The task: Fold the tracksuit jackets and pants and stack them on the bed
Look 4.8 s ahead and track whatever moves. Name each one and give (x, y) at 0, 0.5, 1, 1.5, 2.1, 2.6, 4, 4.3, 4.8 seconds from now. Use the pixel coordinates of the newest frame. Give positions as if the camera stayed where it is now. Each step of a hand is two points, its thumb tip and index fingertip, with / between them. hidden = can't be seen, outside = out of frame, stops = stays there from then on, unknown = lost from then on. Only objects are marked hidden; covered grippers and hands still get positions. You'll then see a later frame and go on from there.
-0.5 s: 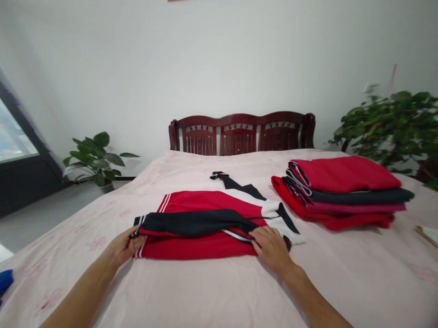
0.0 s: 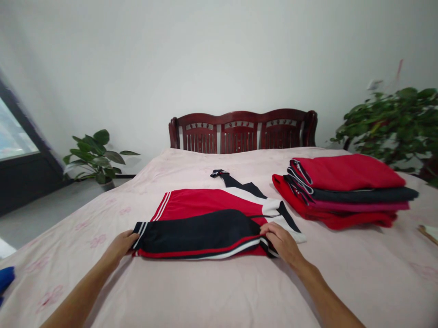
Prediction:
left hand: (142, 235)/(140, 239) (148, 231)/(144, 235) (144, 225)/(143, 225) (142, 230)/(141, 232) (167, 245)/(172, 233) (140, 233)/(134, 228) (138, 229)/(137, 222) (164, 228)/(166, 220) (165, 238)/(168, 225)
right hand: (269, 232)/(263, 235) (272, 236)/(268, 235) (259, 236)/(262, 236) (263, 239)/(266, 238) (265, 257)/(249, 247) (277, 253)/(262, 235) (299, 250)/(288, 235) (290, 233)/(283, 221) (282, 237)/(275, 229)

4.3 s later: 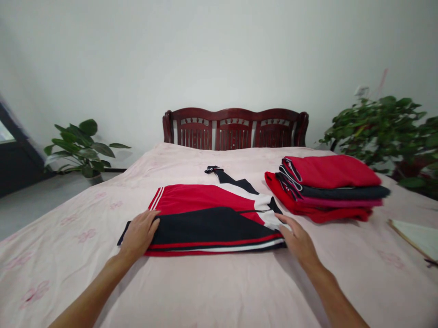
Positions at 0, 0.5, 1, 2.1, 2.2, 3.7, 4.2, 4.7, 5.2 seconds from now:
left hand: (157, 222)/(160, 214) (158, 232)/(161, 219) (160, 231)/(162, 218) (152, 229)/(154, 219) (153, 230)/(155, 219) (155, 232)/(159, 224) (194, 227)/(198, 212) (197, 232)/(202, 214) (194, 226)/(200, 214)
right hand: (279, 226)/(273, 215) (271, 230)/(265, 223) (274, 233)/(270, 225) (244, 218)/(245, 226) (246, 220)/(246, 228) (231, 229)/(230, 215) (233, 230)/(231, 216) (235, 185)/(231, 183) (234, 185)/(232, 185)

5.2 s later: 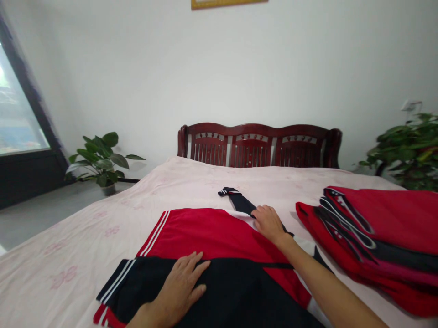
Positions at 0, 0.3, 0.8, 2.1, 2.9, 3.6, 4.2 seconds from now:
red, navy and white tracksuit jacket: (222, 269) (226, 274) (224, 275) (221, 280) (223, 282) (221, 284) (225, 278)
left hand: (201, 282)/(211, 261) (183, 221)/(191, 210) (186, 219)/(194, 216) (227, 283)/(236, 257) (204, 216)/(210, 210) (167, 242)/(158, 227) (153, 211)/(153, 210)
right hand: (258, 220)/(254, 219) (267, 247)/(259, 248) (275, 249)/(263, 247) (256, 225)/(257, 226) (275, 258)/(260, 255) (280, 229)/(279, 232) (279, 224)/(282, 232)

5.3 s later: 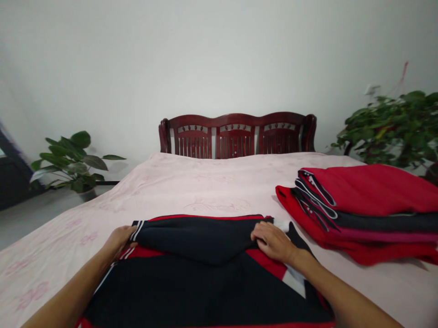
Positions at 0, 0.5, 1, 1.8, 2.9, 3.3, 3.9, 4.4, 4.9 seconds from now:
red, navy and white tracksuit jacket: (209, 272) (208, 270) (207, 268) (206, 270) (214, 273) (218, 272) (209, 274) (209, 275) (203, 279)
right hand: (262, 238)/(254, 240) (262, 216)/(261, 218) (273, 210)/(267, 210) (268, 218)/(262, 219) (261, 214)/(258, 213) (219, 255)/(219, 235) (255, 245)/(256, 230) (275, 270)/(273, 251) (309, 270)/(314, 255)

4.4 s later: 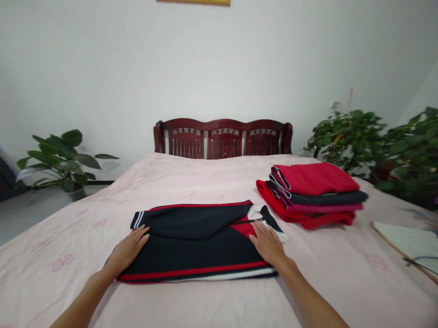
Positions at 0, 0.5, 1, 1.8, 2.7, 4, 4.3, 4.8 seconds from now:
red, navy and white tracksuit jacket: (204, 242) (200, 244) (197, 263) (203, 260) stops
left hand: (147, 237)/(151, 230) (144, 229)/(138, 240) (119, 252)/(112, 259) (161, 245)/(157, 231) (158, 244)/(157, 232) (94, 267)/(106, 269) (100, 273)/(105, 269) (99, 265)/(110, 272)
right hand: (251, 236)/(251, 225) (273, 233)/(278, 225) (288, 240)/(282, 231) (239, 210)/(244, 205) (229, 241)/(232, 226) (232, 239)/(232, 225) (236, 235)/(234, 226) (233, 241)/(235, 242)

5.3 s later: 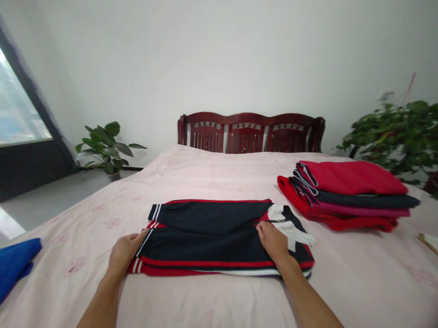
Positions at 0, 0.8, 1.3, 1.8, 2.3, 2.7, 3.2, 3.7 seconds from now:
left hand: (149, 230)/(146, 241) (147, 224)/(142, 221) (158, 212)/(161, 207) (184, 220)/(181, 208) (185, 221)/(182, 209) (187, 221)/(183, 209) (182, 221)/(180, 208) (154, 214)/(153, 225)
right hand: (260, 226)/(259, 230) (258, 229)/(256, 223) (259, 216)/(251, 209) (254, 206)/(260, 200) (258, 203)/(264, 197) (215, 218)/(218, 207) (225, 222)/(229, 211) (226, 222)/(229, 211)

